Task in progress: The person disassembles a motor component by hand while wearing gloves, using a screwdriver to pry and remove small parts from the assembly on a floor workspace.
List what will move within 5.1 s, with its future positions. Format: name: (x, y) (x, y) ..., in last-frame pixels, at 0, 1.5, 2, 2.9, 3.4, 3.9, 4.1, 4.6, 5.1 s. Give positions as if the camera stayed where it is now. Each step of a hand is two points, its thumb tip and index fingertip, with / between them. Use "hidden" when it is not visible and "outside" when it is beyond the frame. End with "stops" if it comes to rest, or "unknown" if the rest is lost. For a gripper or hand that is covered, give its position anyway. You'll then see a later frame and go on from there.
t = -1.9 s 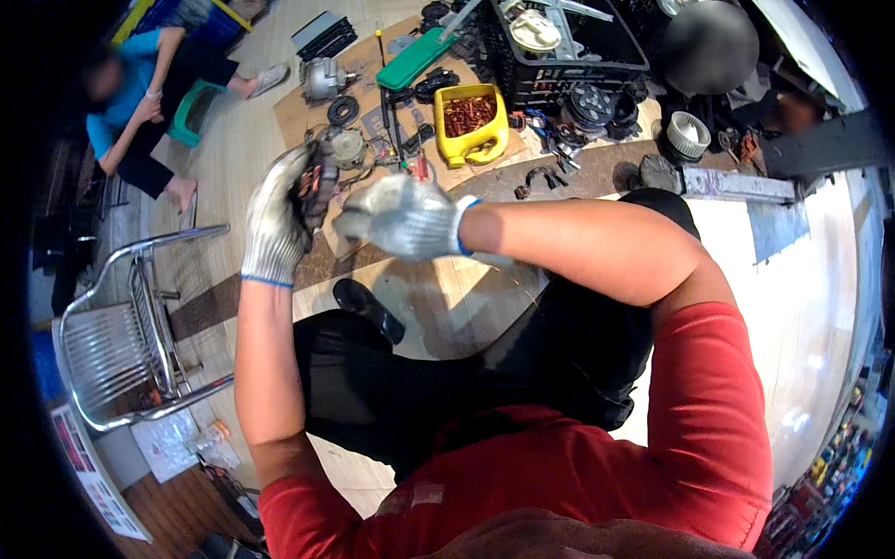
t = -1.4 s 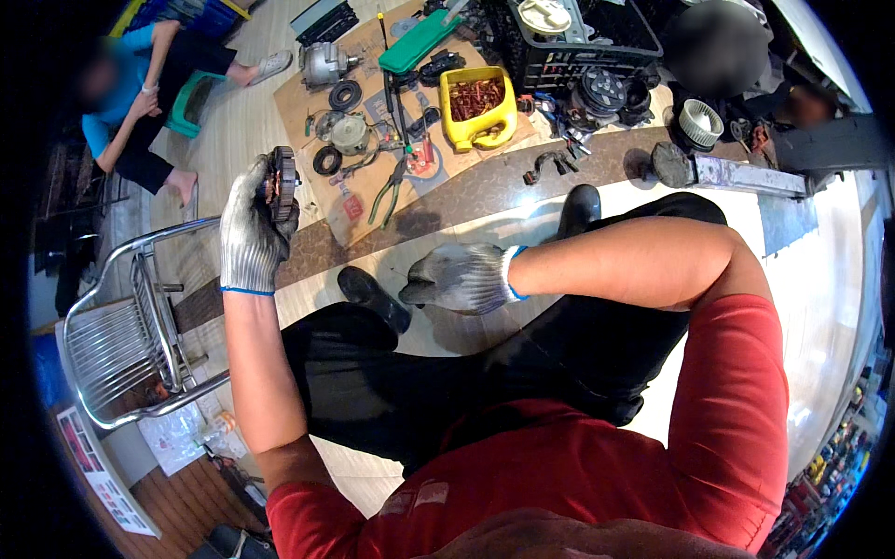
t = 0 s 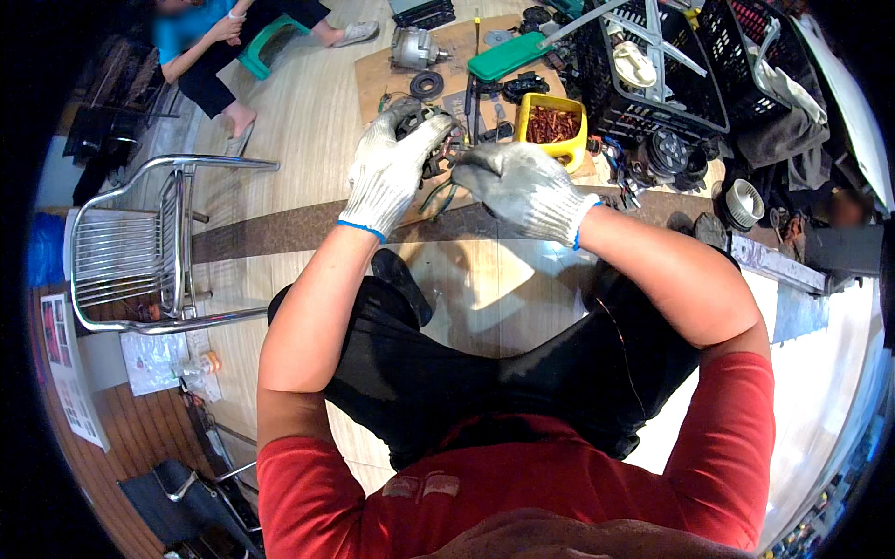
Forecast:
round motor armature with copper windings: (431, 140) (351, 136) (430, 140) (414, 154) (383, 176) (431, 138) (440, 126) (434, 123) (438, 140)
thin copper wire strand: (621, 340) hidden hidden (647, 325) (531, 358) (563, 350) (588, 344) (592, 346) (606, 339)
left hand: (440, 121)/(422, 116) (333, 102)/(351, 112) (424, 109)/(434, 106) (422, 139)/(407, 124) (407, 150)/(394, 133) (450, 125)/(431, 107) (457, 115)/(428, 99) (460, 117)/(418, 99) (414, 101)/(449, 105)
right hand: (463, 176)/(465, 174) (492, 306)/(490, 293) (467, 225)/(466, 194) (469, 192)/(467, 191) (601, 148)/(610, 149) (512, 96)/(525, 96) (503, 99)/(515, 98) (457, 157)/(452, 172) (455, 184)/(461, 202)

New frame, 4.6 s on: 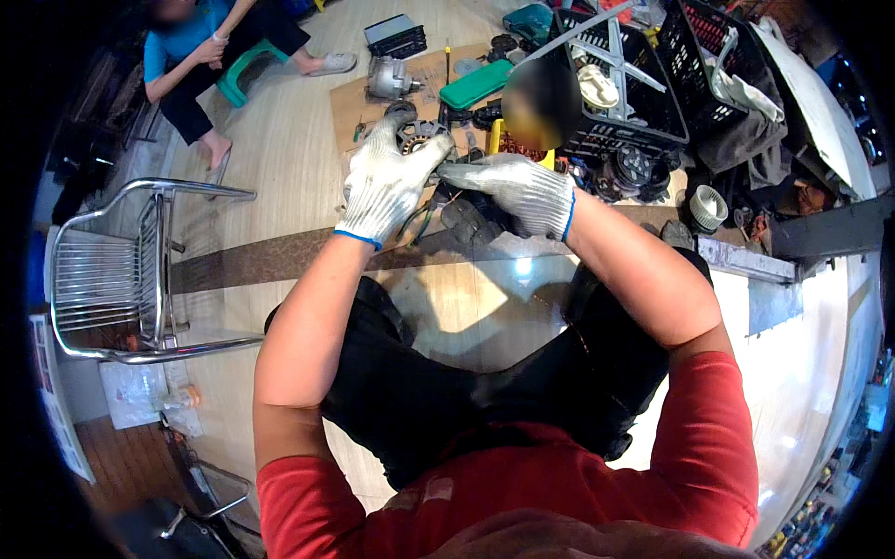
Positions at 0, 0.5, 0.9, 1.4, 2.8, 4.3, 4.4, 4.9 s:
round motor armature with copper windings: (421, 147) (425, 163) (427, 162) (391, 156) (367, 156) hidden hidden hidden
thin copper wire strand: (582, 342) (601, 325) (608, 314) hidden (580, 352) (518, 381) stops
left hand: (446, 141)/(405, 124) (404, 125)/(434, 129) (439, 144)/(432, 129) (381, 125)/(393, 121) (356, 121)/(369, 125) (458, 114)/(449, 123) (431, 137)/(422, 142) (431, 142)/(423, 149)
right hand: (446, 178)/(439, 193) (446, 202)/(450, 219) (462, 185)/(458, 198) (500, 209)/(486, 200) (491, 335)/(485, 322) (660, 395)/(654, 401) (675, 405)/(669, 408) (715, 522)/(713, 526)

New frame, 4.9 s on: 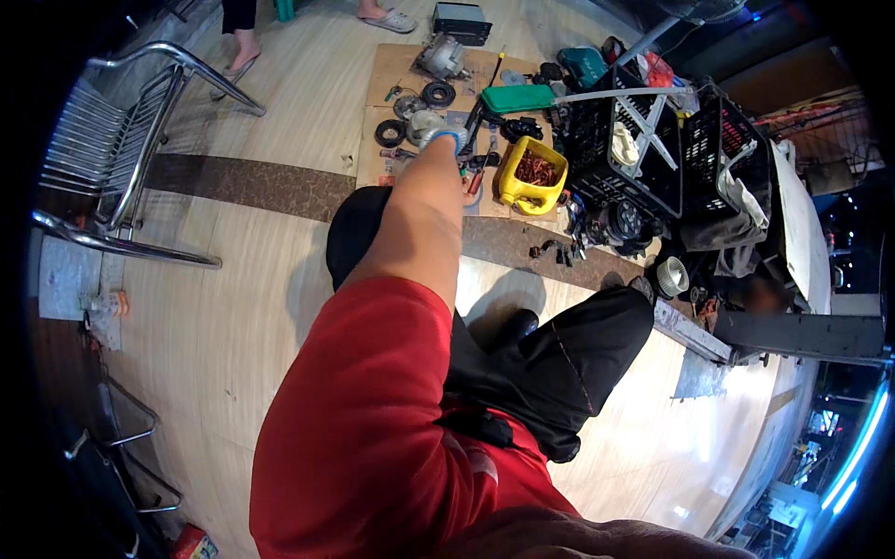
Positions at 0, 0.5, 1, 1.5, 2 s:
round motor armature with copper windings: hidden (496, 112) (492, 143) (486, 182) (481, 178)
thin copper wire strand: (569, 358) (569, 358) (550, 339) (562, 340) (546, 337)
left hand: (460, 131)/(447, 134) (508, 95)/(489, 96) (505, 163)/(471, 146) (511, 187)/(484, 174) (503, 169)/(483, 163)
right hand: (626, 548)/(623, 552) (599, 545)/(600, 548) (604, 262)/(613, 229) (508, 225)/(508, 200) (494, 248)/(484, 229)

